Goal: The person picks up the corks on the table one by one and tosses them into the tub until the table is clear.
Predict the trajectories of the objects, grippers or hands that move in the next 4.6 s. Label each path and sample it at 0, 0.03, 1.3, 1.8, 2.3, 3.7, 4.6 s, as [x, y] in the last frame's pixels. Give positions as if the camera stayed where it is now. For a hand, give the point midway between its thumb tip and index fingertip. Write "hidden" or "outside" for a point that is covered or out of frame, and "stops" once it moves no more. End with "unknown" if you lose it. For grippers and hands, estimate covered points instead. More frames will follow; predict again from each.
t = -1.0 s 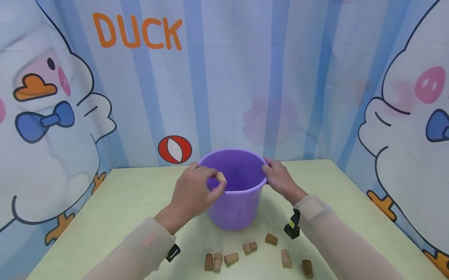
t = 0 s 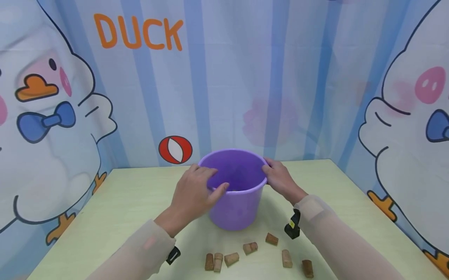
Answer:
left hand: [222, 176] [222, 177] [214, 191] [213, 204] [216, 217] [214, 247] [210, 255]

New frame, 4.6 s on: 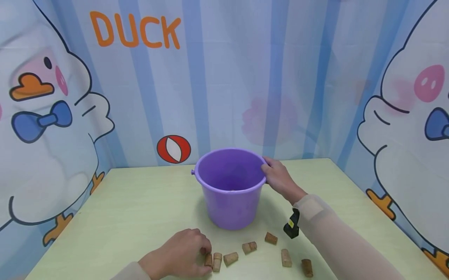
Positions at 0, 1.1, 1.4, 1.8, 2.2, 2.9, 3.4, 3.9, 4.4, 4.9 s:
brown cork: [208, 261] [207, 256] [207, 254] [208, 247] [210, 238] [211, 227] [213, 219] [215, 210] [216, 198] [218, 187]
left hand: [209, 255] [208, 249] [207, 248] [209, 242] [210, 233] [212, 223] [215, 215] [216, 207] [215, 195] [217, 187]

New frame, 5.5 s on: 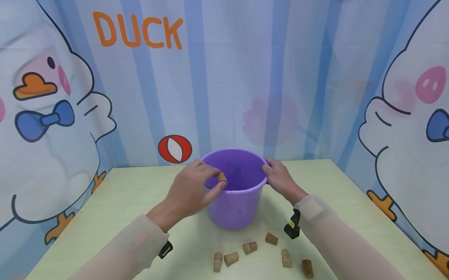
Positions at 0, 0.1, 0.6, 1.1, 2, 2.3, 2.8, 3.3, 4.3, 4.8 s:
left hand: [222, 180] [222, 179] [223, 176] [222, 178] [216, 185] [215, 188] [211, 198] [215, 213] [221, 233] [221, 243]

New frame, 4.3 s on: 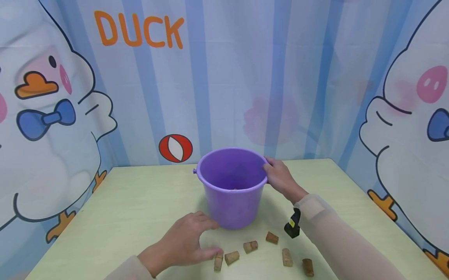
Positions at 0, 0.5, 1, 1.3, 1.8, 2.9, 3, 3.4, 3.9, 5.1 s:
light banded cork: [218, 261] [218, 261] [218, 261] [218, 261] [219, 260] [218, 256] [218, 254] [218, 245] [219, 237] [221, 222]
left hand: [221, 232] [222, 242] [220, 248] [220, 251] [218, 254] [216, 249] [216, 248] [217, 241] [219, 231] [221, 217]

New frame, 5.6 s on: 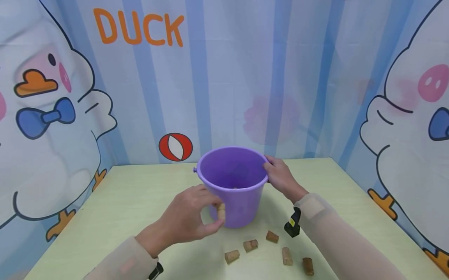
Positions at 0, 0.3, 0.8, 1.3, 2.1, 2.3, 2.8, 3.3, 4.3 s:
light banded cork: [222, 212] [222, 207] [224, 196] [224, 183] [223, 177] [223, 177] hidden hidden hidden
left hand: [220, 209] [220, 203] [222, 195] [222, 183] [222, 179] [222, 179] [223, 175] [222, 179] [227, 197]

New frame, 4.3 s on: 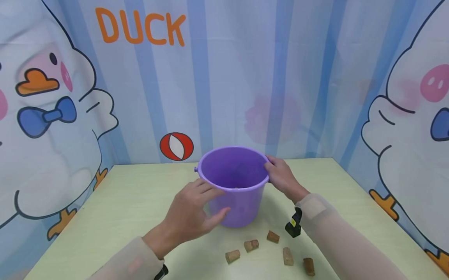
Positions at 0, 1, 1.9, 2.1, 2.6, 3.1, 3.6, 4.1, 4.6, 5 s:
left hand: [228, 196] [229, 219] [232, 237] [233, 239] [230, 247] [228, 250] [229, 251] [228, 251] [230, 248] [229, 244]

